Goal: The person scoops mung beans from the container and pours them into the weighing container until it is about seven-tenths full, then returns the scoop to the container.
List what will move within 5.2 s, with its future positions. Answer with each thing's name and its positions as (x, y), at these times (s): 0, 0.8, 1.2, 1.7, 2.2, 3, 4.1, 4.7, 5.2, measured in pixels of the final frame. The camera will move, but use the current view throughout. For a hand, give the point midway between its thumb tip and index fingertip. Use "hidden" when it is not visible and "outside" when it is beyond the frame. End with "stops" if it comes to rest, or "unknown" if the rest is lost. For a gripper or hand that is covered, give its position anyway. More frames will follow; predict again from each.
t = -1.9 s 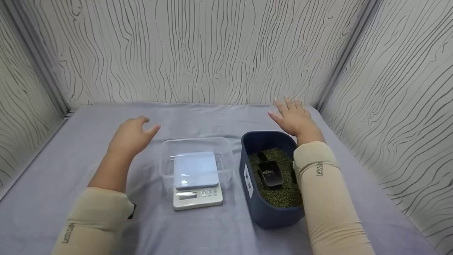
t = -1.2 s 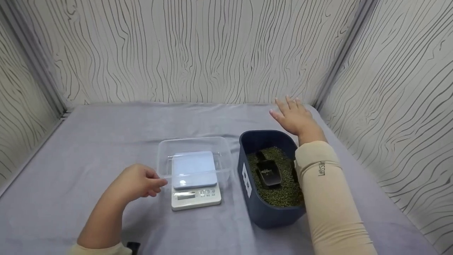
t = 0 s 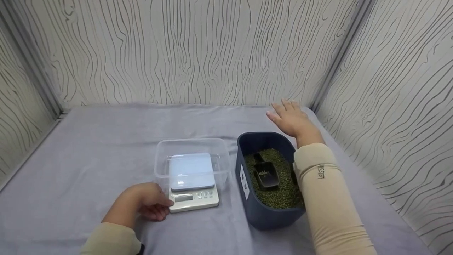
black plastic scoop: (265, 173) (265, 173) (267, 174) (266, 168) (266, 147) (265, 160) (264, 176) (264, 180) (268, 171)

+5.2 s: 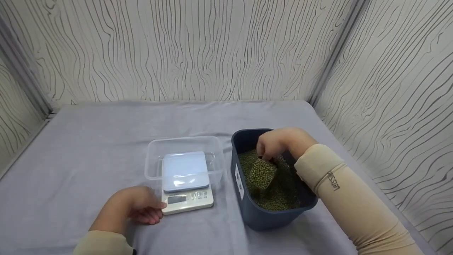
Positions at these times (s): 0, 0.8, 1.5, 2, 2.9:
black plastic scoop: (263, 171) (268, 160) (270, 144) (267, 141) (245, 133)
right hand: (274, 159) (281, 149) (287, 143) (284, 143) (262, 136)

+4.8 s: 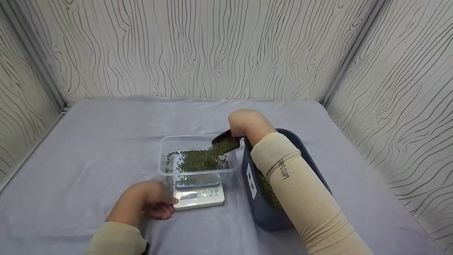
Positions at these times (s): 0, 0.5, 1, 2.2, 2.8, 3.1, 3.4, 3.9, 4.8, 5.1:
black plastic scoop: (227, 142) (223, 135) (230, 136) (280, 147) (271, 153) (269, 160) (269, 165) (270, 173) (272, 173) (273, 169)
right hand: (243, 139) (238, 129) (248, 134) (290, 138) (276, 146) (272, 154) (269, 159) (274, 170) (284, 166) (286, 161)

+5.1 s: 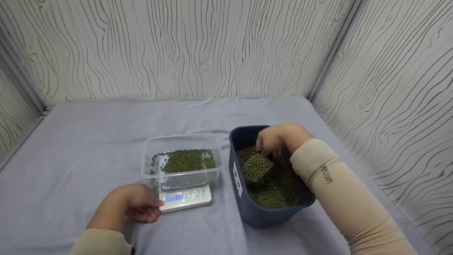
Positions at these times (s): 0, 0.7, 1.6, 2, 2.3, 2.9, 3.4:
black plastic scoop: (259, 166) (262, 158) (268, 141) (267, 138) (267, 137) (266, 136) hidden
right hand: (271, 157) (275, 152) (286, 140) (285, 139) (284, 139) (281, 140) unknown

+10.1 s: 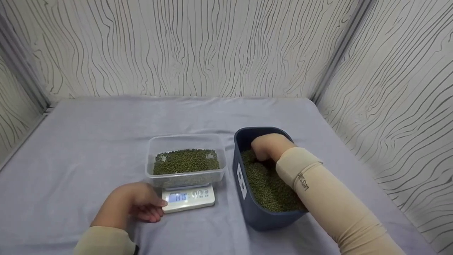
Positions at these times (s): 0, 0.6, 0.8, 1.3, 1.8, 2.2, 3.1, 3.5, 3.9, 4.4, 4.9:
black plastic scoop: (263, 164) (260, 173) (260, 172) (260, 167) (262, 160) (264, 154) (270, 138) (270, 135) (271, 135) (255, 132) (236, 132)
right hand: (267, 162) (268, 170) (268, 170) (273, 161) (276, 155) (279, 149) (286, 140) (286, 141) (287, 141) (273, 136) (254, 135)

